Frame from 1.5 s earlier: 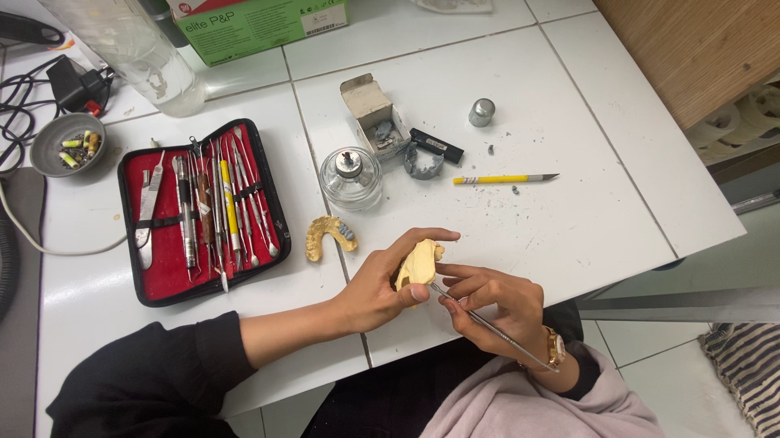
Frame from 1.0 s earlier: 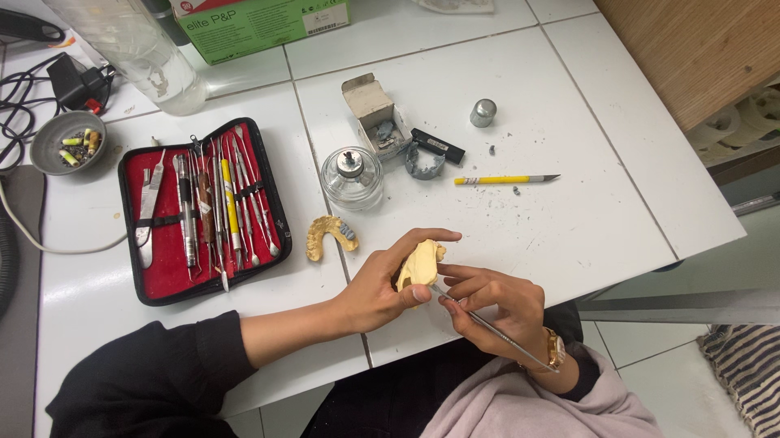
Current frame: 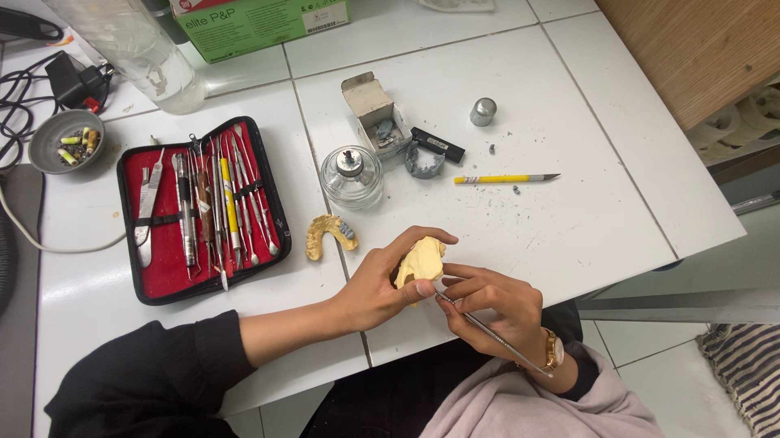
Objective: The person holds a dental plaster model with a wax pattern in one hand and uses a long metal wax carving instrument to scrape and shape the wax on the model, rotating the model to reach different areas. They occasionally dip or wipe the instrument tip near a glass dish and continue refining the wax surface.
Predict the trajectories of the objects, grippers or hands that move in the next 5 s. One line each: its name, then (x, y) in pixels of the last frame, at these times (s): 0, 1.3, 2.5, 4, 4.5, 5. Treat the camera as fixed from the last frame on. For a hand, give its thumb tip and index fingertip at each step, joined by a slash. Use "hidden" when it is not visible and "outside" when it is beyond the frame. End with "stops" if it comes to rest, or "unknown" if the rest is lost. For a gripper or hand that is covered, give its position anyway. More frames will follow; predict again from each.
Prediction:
left hand: (433, 288)/(449, 243) (436, 286)/(449, 245) (429, 282)/(450, 242) (408, 267)/(449, 238) (415, 270)/(449, 236) (419, 278)/(452, 238)

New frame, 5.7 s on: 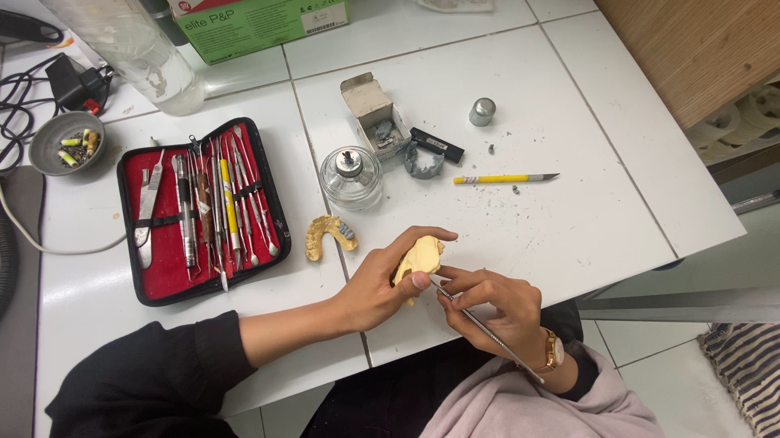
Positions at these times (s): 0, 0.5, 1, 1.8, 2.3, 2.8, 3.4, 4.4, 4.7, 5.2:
yellow plaster dental model with full palate and blue wax: (419, 262) (420, 263) (419, 260) (412, 252) (406, 247) (405, 243) (424, 260) (424, 263) (416, 261) (415, 254)
long metal wax carving instrument: (486, 330) (487, 332) (498, 331) (492, 325) (505, 301) (525, 309) (505, 322) (501, 329) (509, 316) (529, 292)
left hand: (421, 275)/(451, 239) (426, 280)/(451, 240) (398, 257)/(448, 236) (377, 225)/(443, 239) (379, 219)/(442, 240) (394, 215)/(444, 227) (429, 255)/(446, 237) (429, 255)/(442, 245) (424, 254)/(445, 246) (410, 233)/(439, 240)
right hand: (443, 299)/(458, 300) (443, 299)/(459, 303) (455, 290)/(469, 295) (448, 299)/(469, 300) (480, 272)/(477, 264) (577, 307)/(502, 285) (464, 297)/(489, 295) (459, 299)/(483, 302) (475, 286)/(497, 289) (493, 281)/(507, 270)

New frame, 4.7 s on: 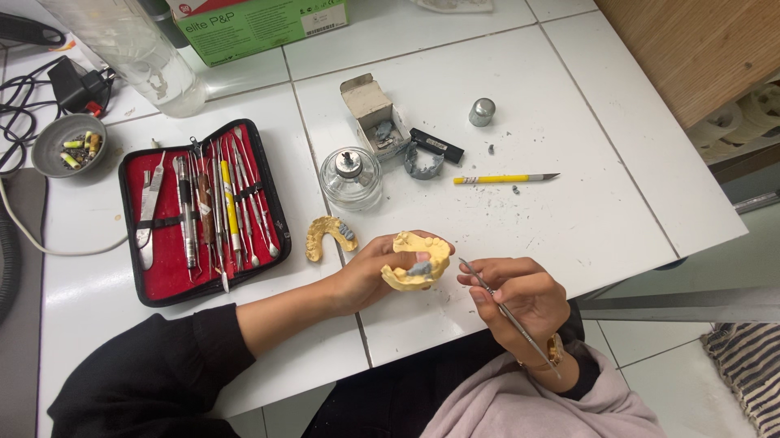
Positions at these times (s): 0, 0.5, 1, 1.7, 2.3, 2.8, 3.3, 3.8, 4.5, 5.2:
long metal wax carving instrument: (509, 316) (530, 292) (521, 299) (519, 312) (515, 313) (515, 311) stops
left hand: (425, 255)/(446, 246) (411, 233)/(439, 240) (428, 274)/(445, 247) (422, 267)/(438, 249) (417, 256)/(439, 256) (418, 256)/(439, 255) (420, 263)/(435, 254) (413, 253)/(437, 257) (419, 256)/(436, 250) (423, 259)/(437, 247)
right hand: (475, 286)/(498, 289) (493, 281)/(507, 270) (482, 286)/(496, 278) (474, 290)/(491, 287) (470, 291)/(484, 292) (469, 291)/(483, 291) (468, 292)/(480, 291) (468, 290)/(481, 289) stops

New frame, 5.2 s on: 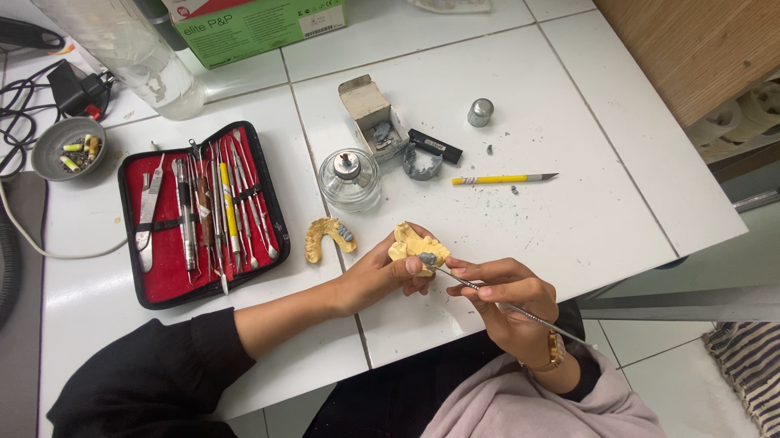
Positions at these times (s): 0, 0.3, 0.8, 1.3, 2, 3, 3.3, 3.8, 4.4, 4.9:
yellow plaster dental model with full palate and blue wax: (418, 248) (418, 247) (418, 246) (419, 249) (421, 251) (419, 256) (420, 257) (429, 270) (427, 265) (423, 262)
long metal wax carving instrument: (513, 307) (514, 306) (513, 305) (516, 305) (517, 302) (511, 305) (518, 304) (522, 194) (426, 138) (419, 140)
left hand: (422, 259)/(437, 247) (421, 259)/(433, 242) (420, 262)/(433, 241) (419, 262)/(436, 250) (421, 271)/(435, 245) (408, 253)/(439, 266) (404, 248)/(439, 268) (426, 272)/(447, 269) (428, 273)/(446, 260) (421, 266)/(444, 257)
right hand: (468, 290)/(484, 285) (470, 290)/(483, 284) (468, 289)/(484, 285) (472, 293)/(487, 285) (476, 292)/(490, 283) (471, 296)/(487, 289) (468, 297)/(487, 287) (487, 210)/(498, 196) (401, 149)/(402, 143) (394, 152)/(395, 145)

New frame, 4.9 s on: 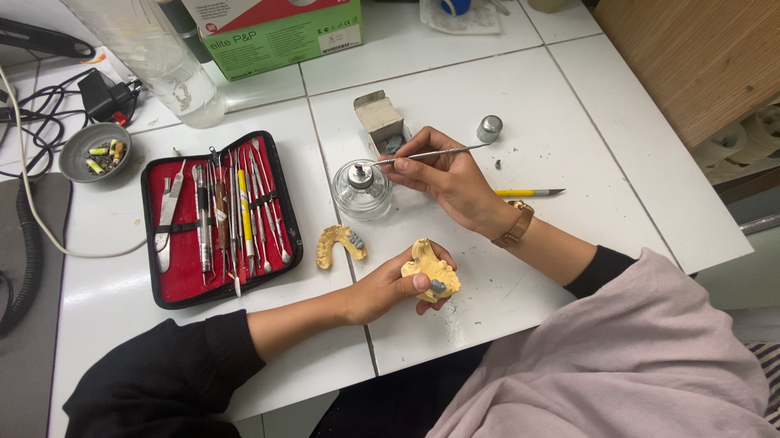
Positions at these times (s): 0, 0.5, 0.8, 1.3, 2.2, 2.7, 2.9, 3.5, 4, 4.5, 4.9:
long metal wax carving instrument: (429, 153) (428, 155) (444, 151) (534, 253) (536, 293) stops
left hand: (428, 276)/(450, 268) (436, 309)/(451, 260) (442, 304)/(455, 255) (442, 309)/(453, 254) (437, 305)/(444, 257) stops
right hand: (404, 164)/(405, 157) (401, 166)/(402, 157) (418, 159)/(417, 149) (506, 259)/(510, 251) (496, 279)/(518, 275) stops

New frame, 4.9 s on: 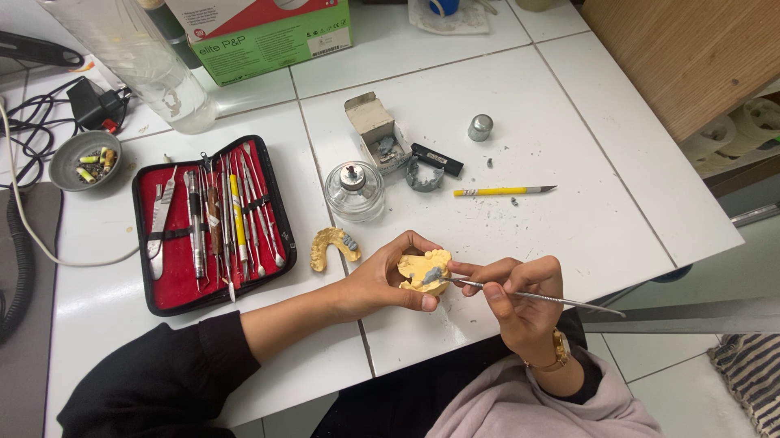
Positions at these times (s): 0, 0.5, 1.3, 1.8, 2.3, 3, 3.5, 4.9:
long metal wax carving instrument: (534, 296) (531, 293) (532, 293) (538, 297) (544, 266) (429, 167) (412, 170) (541, 257)
left hand: (432, 304)/(441, 257) (433, 305)/(442, 257) (432, 307)/(441, 256) (433, 318)/(442, 251) (441, 314)/(438, 246) (432, 304)/(434, 230) (432, 301)/(430, 232) (428, 304)/(448, 244)
right hand: (492, 281)/(511, 278) (490, 280)/(511, 275) (492, 280)/(512, 276) (504, 280)/(525, 278) (513, 258)/(536, 253) (416, 171)/(427, 156) (402, 176)/(414, 166) (510, 261)/(508, 250)

